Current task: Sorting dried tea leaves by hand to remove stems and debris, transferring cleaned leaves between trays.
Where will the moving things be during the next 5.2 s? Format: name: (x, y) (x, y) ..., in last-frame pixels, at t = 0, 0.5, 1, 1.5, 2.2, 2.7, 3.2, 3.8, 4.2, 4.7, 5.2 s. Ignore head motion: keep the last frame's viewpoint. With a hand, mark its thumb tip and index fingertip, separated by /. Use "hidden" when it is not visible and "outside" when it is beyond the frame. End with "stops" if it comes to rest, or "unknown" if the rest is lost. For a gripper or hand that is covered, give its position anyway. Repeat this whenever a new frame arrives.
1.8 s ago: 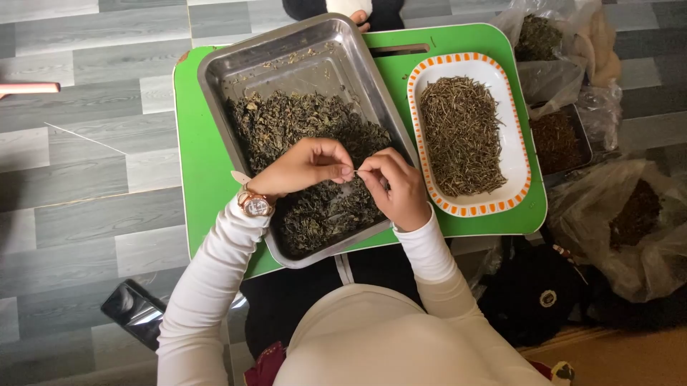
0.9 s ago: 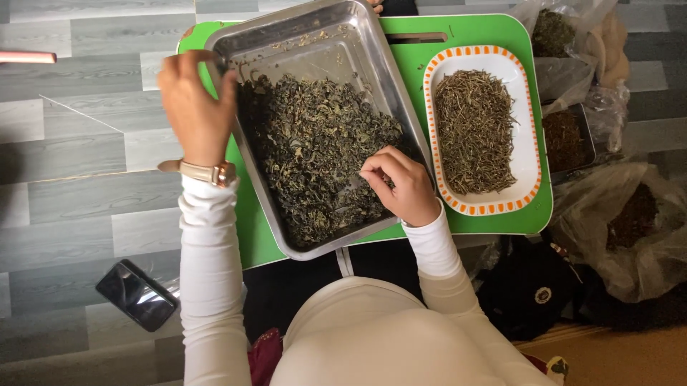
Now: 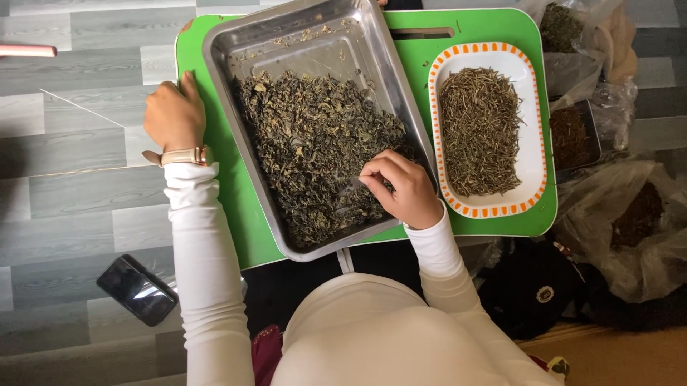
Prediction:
left hand: (186, 75)/(179, 99) (193, 72)/(181, 96) (220, 52)/(228, 55) (349, 102)/(358, 98) (341, 160)/(344, 147) (299, 130)/(295, 124) (301, 170)/(308, 142) (335, 168)/(338, 160) (344, 174)/(345, 171) (334, 144)/(332, 140) (331, 183)/(342, 179)
right hand: (363, 172)/(363, 176) (360, 178)/(366, 177) (358, 179)/(362, 181) (358, 181)/(362, 182) (490, 154)/(496, 156) (302, 230)/(285, 188) (363, 155)/(357, 152) (374, 159)/(365, 155) (366, 161)/(363, 158) (371, 169)/(371, 168) (370, 169)/(370, 171)

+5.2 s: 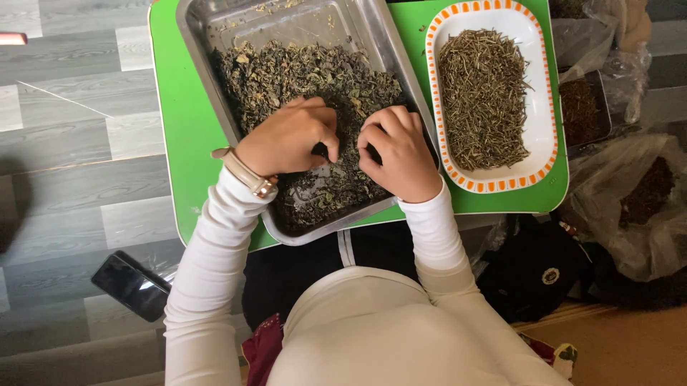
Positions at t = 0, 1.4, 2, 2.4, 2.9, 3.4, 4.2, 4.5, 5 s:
left hand: (324, 165)/(336, 160) (355, 140)/(356, 136) (346, 146)/(349, 135) (352, 151)/(353, 140) (344, 123)/(353, 117) (338, 110)/(343, 76) (293, 104)/(285, 76) (281, 168)/(294, 89) (333, 137)/(347, 118)
right hand: (366, 149)/(366, 150) (366, 139)/(365, 148) (363, 142)/(362, 147) (364, 141)/(364, 143) (474, 117)/(488, 109) (369, 135)/(376, 122) (361, 154)/(364, 126) (359, 154)/(363, 128) (366, 147)/(366, 130)

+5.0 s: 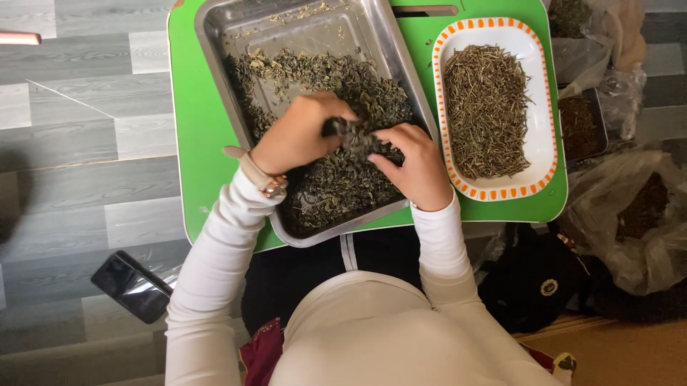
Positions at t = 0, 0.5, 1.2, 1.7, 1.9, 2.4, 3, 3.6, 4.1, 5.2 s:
left hand: (342, 143)/(356, 124) (322, 166)/(331, 143) (318, 121)/(326, 113) (313, 185)/(323, 150) (330, 152)/(338, 144) (289, 168)/(287, 115) (326, 140)/(334, 116) (296, 102)/(296, 88) (341, 211)/(380, 162) (307, 142)/(340, 142)
right hand: (373, 154)/(373, 137) (375, 151)/(371, 136) (370, 152)/(370, 136) (373, 151)/(368, 135) (372, 150)/(369, 135) (372, 152)/(368, 137) (376, 147)/(375, 128) (378, 145)/(378, 128) (405, 145)/(404, 127) outside

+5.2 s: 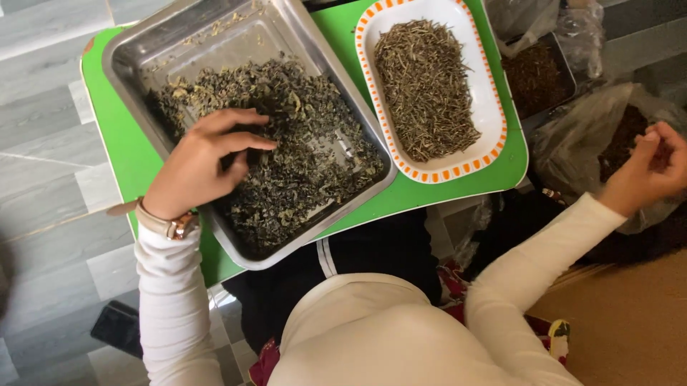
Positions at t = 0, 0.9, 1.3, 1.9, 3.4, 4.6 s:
large clear plastic bag of tea leaves: (612, 152) (611, 154) (608, 153) (602, 159) (615, 153) (626, 144)
left hand: (240, 156)/(273, 148) (234, 127)/(244, 102) (287, 171)/(294, 157) (302, 153)/(303, 144) (373, 128)/(375, 119) (220, 160)/(223, 149)
right hand: (657, 132)/(660, 125) (590, 172)/(594, 170) (588, 175)/(585, 176) (589, 175)/(592, 177) (593, 184)/(595, 184) (532, 132)/(540, 115)

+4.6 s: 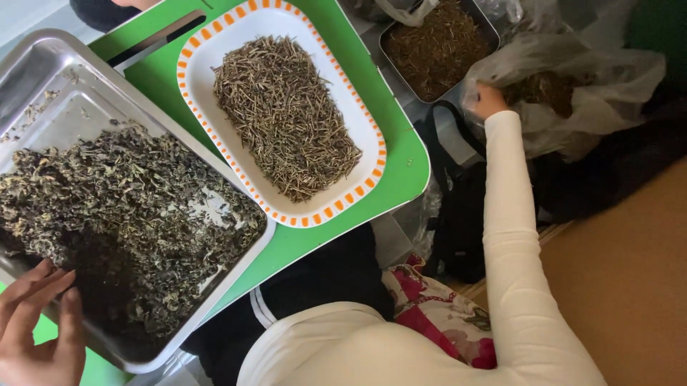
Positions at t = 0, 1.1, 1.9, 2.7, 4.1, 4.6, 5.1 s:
stainless steel tray of tea leaves: (107, 202) (107, 202) (107, 202) (107, 203) (156, 116) (564, 33) (530, 36)
large clear plastic bag of tea leaves: (560, 96) (521, 124) (539, 112) (558, 121) (647, 161) stops
handful of dried tea leaves: hidden hidden hidden (540, 130) (566, 119) (592, 128) (611, 132)
left hand: (68, 288)/(68, 275) (79, 305)/(85, 290) (86, 313)/(103, 296) (72, 301)/(67, 303) (59, 214)/(36, 155) (459, 3)/outside (485, 59)/(469, 53)
right hand: (468, 102)/(472, 81) (461, 107)/(491, 92) (473, 102)/(498, 91) (561, 112)/(562, 112) (575, 103)/(578, 103) (607, 109)/(612, 117) (626, 109)/(629, 123)

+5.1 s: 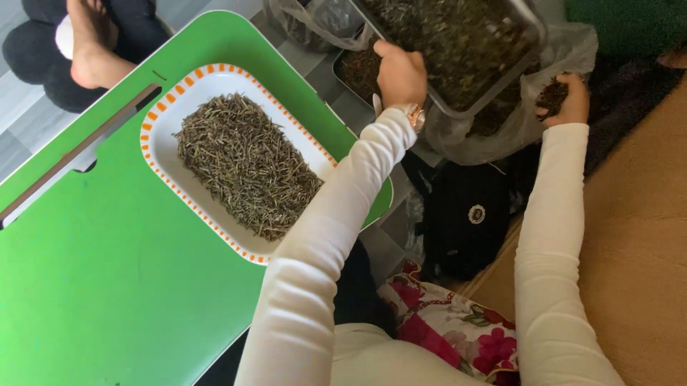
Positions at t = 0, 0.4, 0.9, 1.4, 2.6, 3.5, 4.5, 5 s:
stainless steel tray of tea leaves: (449, 27) (445, 48) (450, 34) (416, 37) (105, 312) (85, 317) stops
handful of dried tea leaves: (552, 98) (588, 71) (500, 34) hidden hidden hidden hidden hidden
left hand: (408, 54)/(395, 52) (415, 73)/(400, 68) (418, 62)/(405, 60) (331, 53)/(306, 45) outside (142, 367)/(119, 372) (135, 369)/(131, 371) outside
right hand: (559, 75)/(565, 87) (594, 48)/(594, 46) (485, 19)/outside outside (195, 337)/(174, 337) (174, 335)/(177, 338) (169, 342)/(173, 340) (144, 341)/(135, 348)

